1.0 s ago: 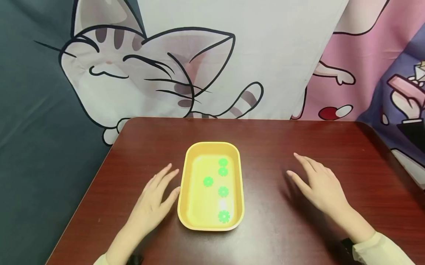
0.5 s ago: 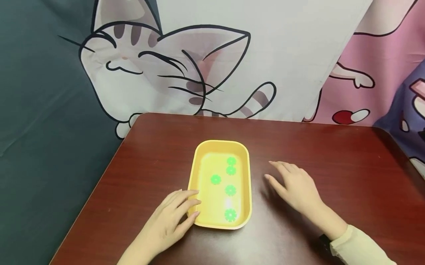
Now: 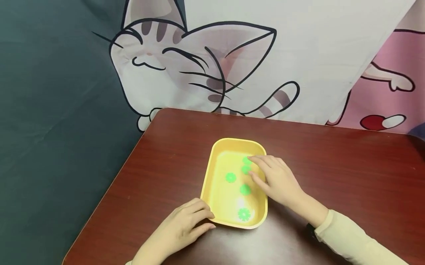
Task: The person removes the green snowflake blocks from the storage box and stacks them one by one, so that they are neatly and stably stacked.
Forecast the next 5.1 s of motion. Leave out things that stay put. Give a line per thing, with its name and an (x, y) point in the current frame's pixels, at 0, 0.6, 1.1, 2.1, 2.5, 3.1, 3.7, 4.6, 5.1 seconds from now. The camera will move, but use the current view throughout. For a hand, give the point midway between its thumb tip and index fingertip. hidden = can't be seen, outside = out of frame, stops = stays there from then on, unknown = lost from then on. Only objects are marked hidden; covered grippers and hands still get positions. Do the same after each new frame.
green snowflake block: (230, 177) (230, 177) (231, 177) (228, 179) (225, 182) (241, 171) (281, 175) (297, 184) (293, 190)
right hand: (248, 167) (227, 179) (228, 181) (227, 183) (228, 184) (240, 174) (280, 178) (296, 188) (292, 194)

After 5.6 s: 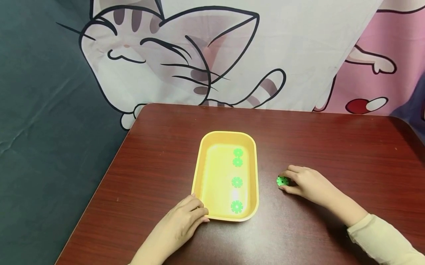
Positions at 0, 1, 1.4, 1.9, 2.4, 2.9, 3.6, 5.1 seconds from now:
green snowflake block: (237, 207) (237, 207) (237, 207) (237, 207) (232, 206) (228, 209) (227, 208) (255, 178)
right hand: (281, 185) (270, 174) (240, 188) (232, 205) (233, 207) (230, 211) (228, 206) (254, 182)

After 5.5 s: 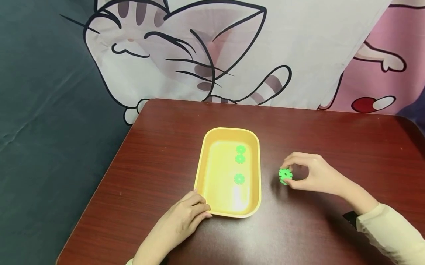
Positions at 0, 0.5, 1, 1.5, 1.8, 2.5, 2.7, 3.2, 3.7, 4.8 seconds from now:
right hand: (285, 177) (289, 180) (284, 181) (284, 182) (284, 183) (283, 182) (284, 181) (284, 180) (281, 167) (238, 180)

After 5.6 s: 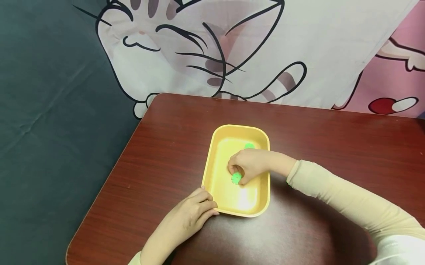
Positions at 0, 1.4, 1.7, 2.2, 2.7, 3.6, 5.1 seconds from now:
green snowflake block: (236, 178) (233, 175) (233, 175) (234, 170) (282, 164) (296, 179) (294, 179)
right hand: (238, 180) (234, 178) (233, 178) (234, 174) (283, 168) (298, 181) (295, 183)

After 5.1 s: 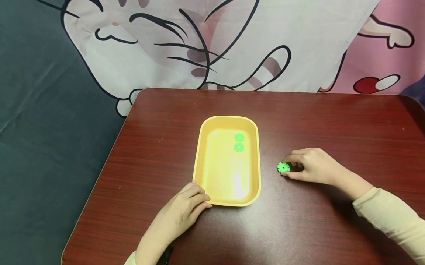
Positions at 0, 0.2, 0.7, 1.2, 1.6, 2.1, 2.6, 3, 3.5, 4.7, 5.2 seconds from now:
green snowflake block: (239, 147) (239, 147) (239, 147) (239, 147) (239, 147) (239, 147) (234, 149) (232, 150) (231, 150) (227, 146) (244, 136)
right hand: (284, 171) (284, 171) (282, 165) (271, 144) (247, 140) (237, 146) (235, 151) (232, 152) (230, 153) (223, 150) (242, 139)

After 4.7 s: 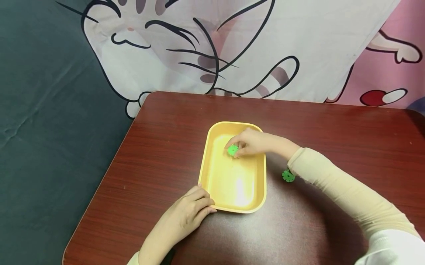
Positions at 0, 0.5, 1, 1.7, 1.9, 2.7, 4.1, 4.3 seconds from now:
green snowflake block: (233, 150) (251, 142) (288, 157) (291, 174) stops
right hand: (230, 155) (249, 144) (287, 160) (290, 177) stops

